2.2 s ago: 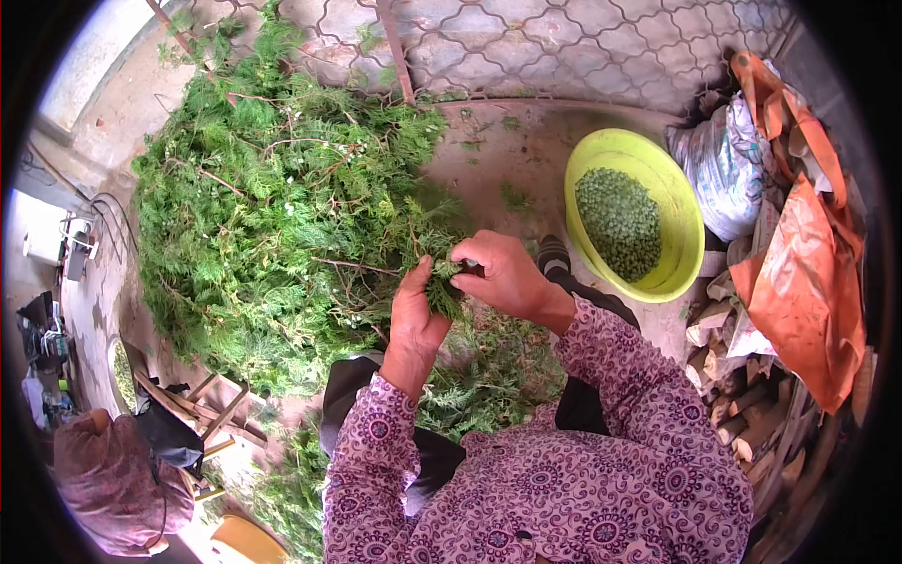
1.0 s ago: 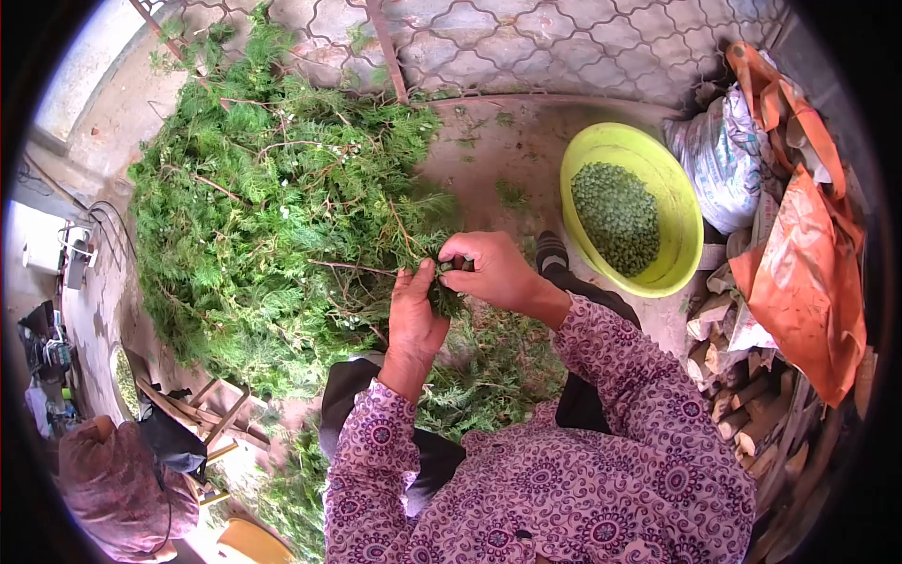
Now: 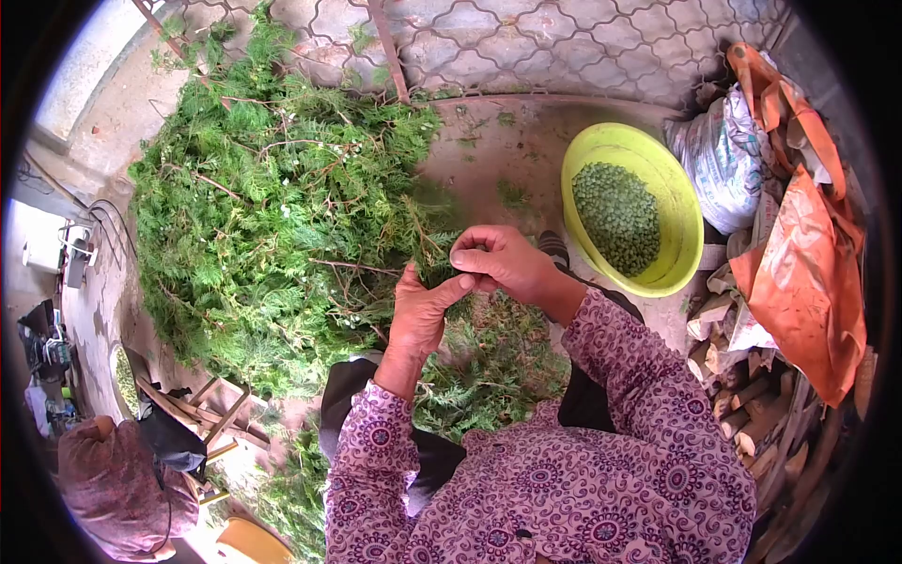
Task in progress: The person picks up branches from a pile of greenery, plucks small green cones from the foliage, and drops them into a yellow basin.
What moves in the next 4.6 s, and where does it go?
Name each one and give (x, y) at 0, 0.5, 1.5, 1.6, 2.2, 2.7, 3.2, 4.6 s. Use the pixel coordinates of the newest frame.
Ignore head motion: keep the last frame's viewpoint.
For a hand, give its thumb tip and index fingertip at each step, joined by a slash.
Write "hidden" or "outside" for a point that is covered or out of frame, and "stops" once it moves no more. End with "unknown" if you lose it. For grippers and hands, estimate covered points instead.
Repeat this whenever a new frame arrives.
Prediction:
small leafy cypress sprig: (435, 254) (436, 255) (486, 267) (501, 337) hidden hidden hidden hidden
thin brown-stemmed cypress branch: (381, 269) (381, 269) (381, 269) (381, 269) (381, 269) (381, 269) (381, 269) (479, 333)
left hand: (464, 276)/(445, 253) (463, 281)/(451, 254) (475, 305)/(472, 282) (488, 364)/(495, 341) (452, 304)/(429, 257) (385, 263)/(379, 244) (347, 268)/(351, 254) (382, 255)/(390, 246)
right hand: (458, 262)/(457, 263) (466, 253)/(461, 255) (489, 255)/(488, 249) (488, 304)/(484, 293) (629, 180)/(648, 172) (516, 276)/(520, 262) (429, 281)/(413, 262) (508, 374)/(514, 373)

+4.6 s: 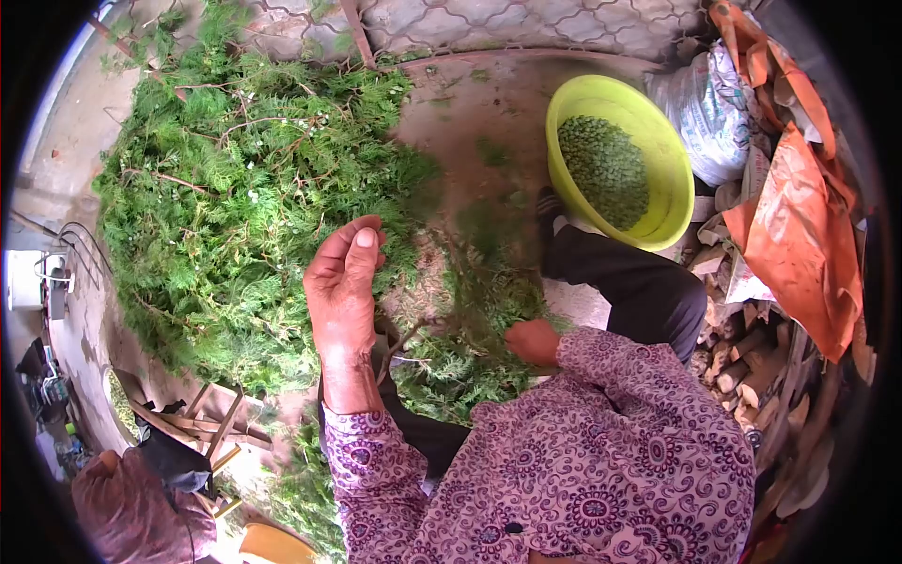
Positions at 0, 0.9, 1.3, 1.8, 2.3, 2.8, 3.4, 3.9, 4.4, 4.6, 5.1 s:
left hand: (367, 232)/(374, 220) (413, 253)/(405, 239) (479, 351)/(478, 324) (466, 334)/(470, 313) (466, 336)/(469, 310) (467, 335)/(472, 310) (468, 338)/(474, 311) (467, 338)/(473, 312) (465, 341)/(469, 316) (469, 343)/(472, 319) (459, 340)/(464, 315)
right hand: (510, 343)/(516, 341) (517, 337)/(520, 331) (461, 262)/(465, 254) (470, 239)/(469, 238) (480, 219)/(484, 220) (480, 197)/(484, 198) (459, 242)/(462, 238) (444, 254)/(447, 245) (516, 192)/(507, 186) (551, 165)/(537, 159) (428, 233)/(423, 226)

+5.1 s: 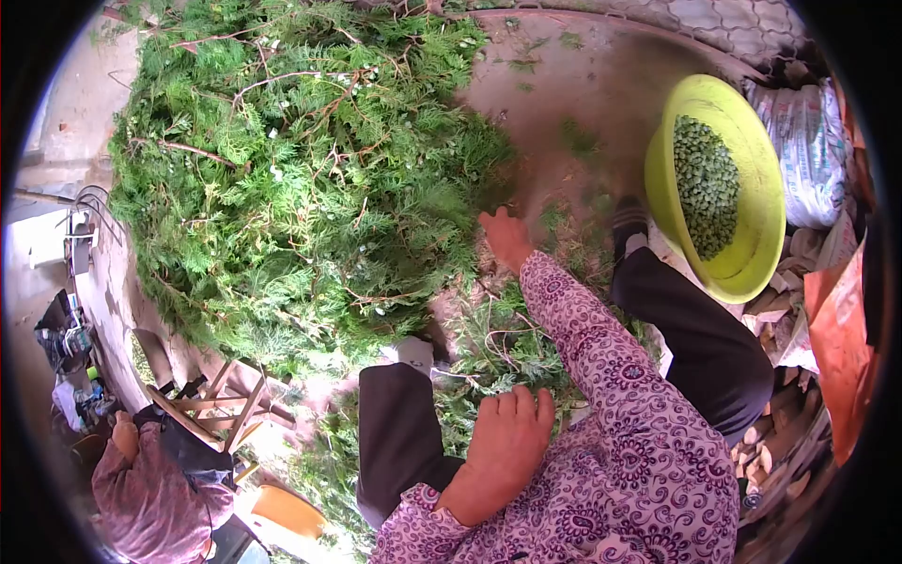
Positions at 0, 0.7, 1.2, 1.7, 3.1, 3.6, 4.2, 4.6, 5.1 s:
long forked cypress branch with thick stem: hidden hidden hidden hidden hidden hidden (572, 325) (596, 291) (582, 248)
left hand: (529, 421)/(541, 390) (502, 412)/(499, 391) (484, 413)/(478, 383) (481, 416)/(467, 398) (537, 395)/(536, 378) (550, 396)/(549, 391) (538, 400)/(540, 376) (511, 412)/(504, 389) (491, 408)/(426, 365)
right hand: (496, 233)/(491, 223) (711, 220)/(700, 218) (560, 331)/(569, 328) (565, 340)/(570, 348) (467, 482)/(453, 458) (578, 376)/(573, 368) (597, 359)/(590, 351) (631, 301)/(626, 294) (666, 269)/(684, 256)

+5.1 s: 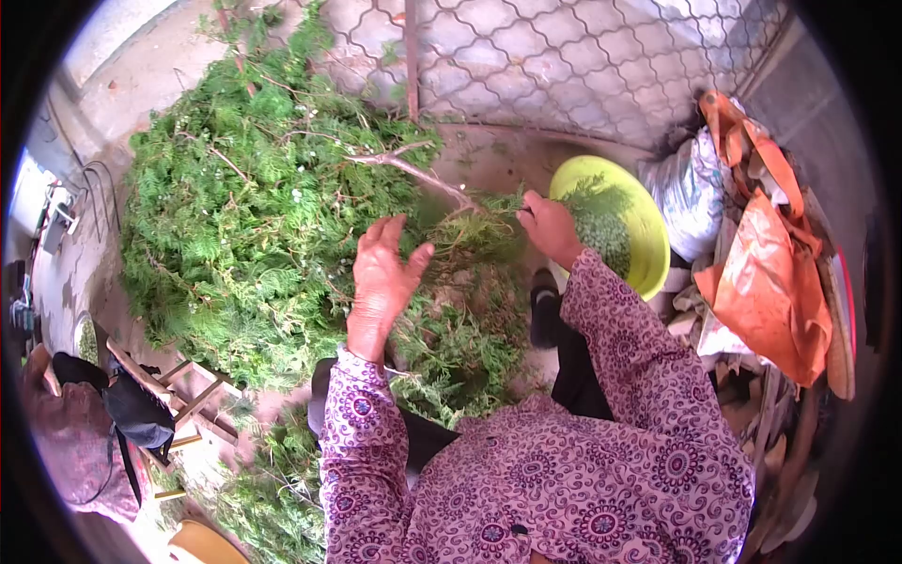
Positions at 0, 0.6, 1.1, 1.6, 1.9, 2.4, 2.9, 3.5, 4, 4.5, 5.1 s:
long forked cypress branch with thick stem: (472, 209) (445, 162) (403, 214) (406, 225) (407, 228) (422, 228) (425, 220) (400, 214) (413, 220) (426, 216) (435, 216)
left hand: (426, 246)/(399, 216) (491, 254)/(465, 235) (453, 207)/(462, 214) (409, 201)/(425, 208) (409, 202)/(427, 207) (425, 203)/(440, 213) (448, 209)/(444, 211) (418, 200)/(411, 199) (441, 232)/(437, 213) (445, 227)/(444, 212) (452, 227)/(447, 215)
right hand: (519, 216)/(528, 209) (482, 210)/(490, 210) (486, 209)/(480, 218) (509, 204)/(505, 202) (492, 210)/(505, 193) (483, 206)/(487, 200) (501, 216)/(494, 223) (524, 203)/(521, 210) (522, 213)/(510, 215) (496, 249)/(485, 249) (493, 252)/(490, 257)

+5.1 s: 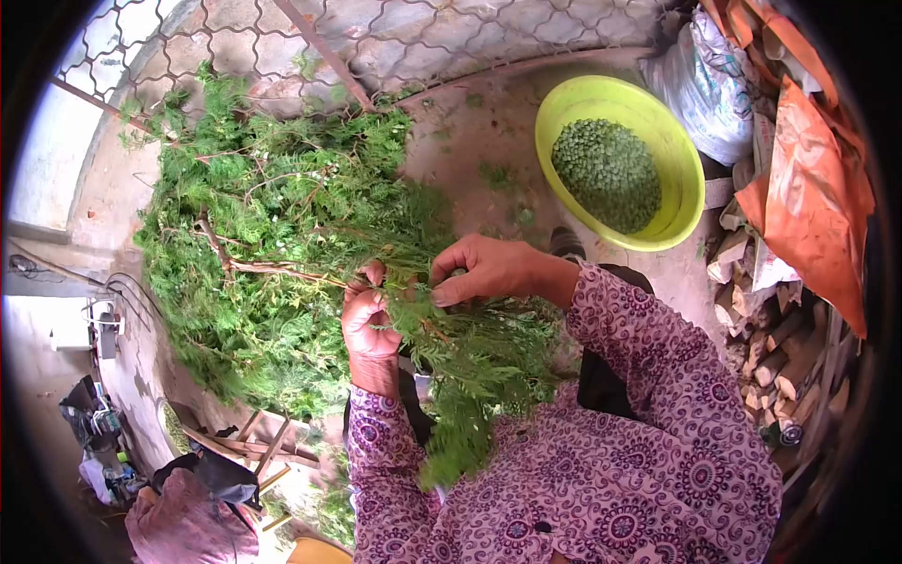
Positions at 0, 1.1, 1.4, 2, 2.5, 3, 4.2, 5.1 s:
long forked cypress branch with thick stem: (359, 289) (359, 290) (347, 294) (358, 292) (366, 294) (419, 287) (405, 286) (390, 291)
left hand: (380, 296)/(376, 278) (354, 270)/(377, 277) (341, 267)/(358, 271) (356, 263)/(375, 274) (384, 275)/(397, 278) (459, 292)/(466, 292) (423, 272)/(433, 290) (429, 272)/(425, 268)
right hand: (439, 306)/(443, 303) (464, 283)/(448, 285) (444, 315)/(442, 312) (432, 325)/(433, 319) (572, 154)/(582, 128) (478, 234)/(453, 200) (449, 281)/(444, 268) (446, 296)/(448, 287)

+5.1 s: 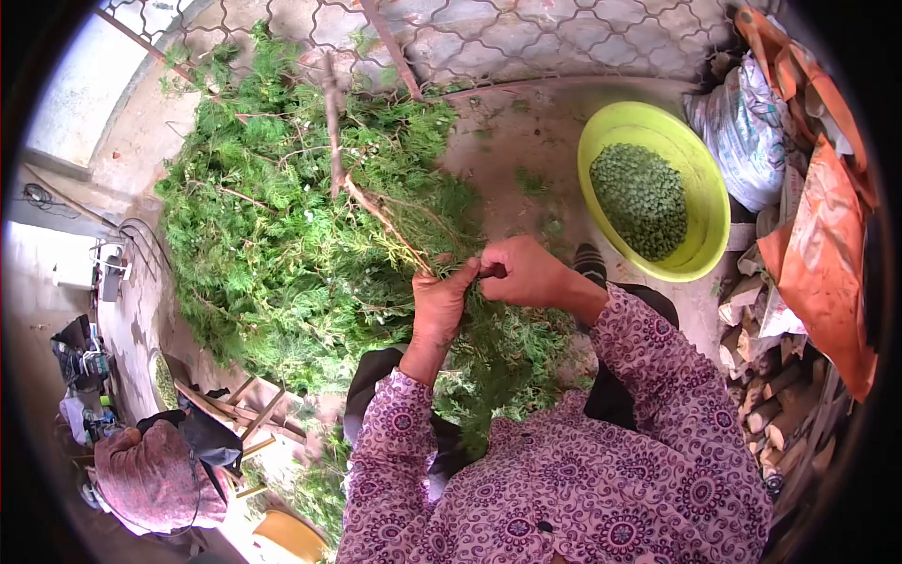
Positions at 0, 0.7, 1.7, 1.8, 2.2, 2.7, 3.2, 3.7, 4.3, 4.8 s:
long forked cypress branch with thick stem: (431, 274) (460, 272) (524, 178) (507, 187) (451, 253) (435, 235) (381, 250) stops
left hand: (474, 261)/(470, 257) (502, 293)/(496, 283) (467, 270)/(457, 243) (489, 280)/(477, 249) (519, 291)/(506, 281) (479, 254)/(482, 261) (422, 231)/(425, 237) (422, 233)/(427, 245) (421, 232)/(426, 246) (412, 246)/(418, 244)
right hand: (487, 288)/(489, 279) (563, 194)/(563, 129) (535, 165)/(540, 178) (524, 174)/(528, 187) (458, 259)/(471, 255) (475, 222)/(485, 188) (448, 266)/(465, 244) (459, 254)/(463, 256) (450, 259)/(464, 247) (516, 208)/(496, 230)

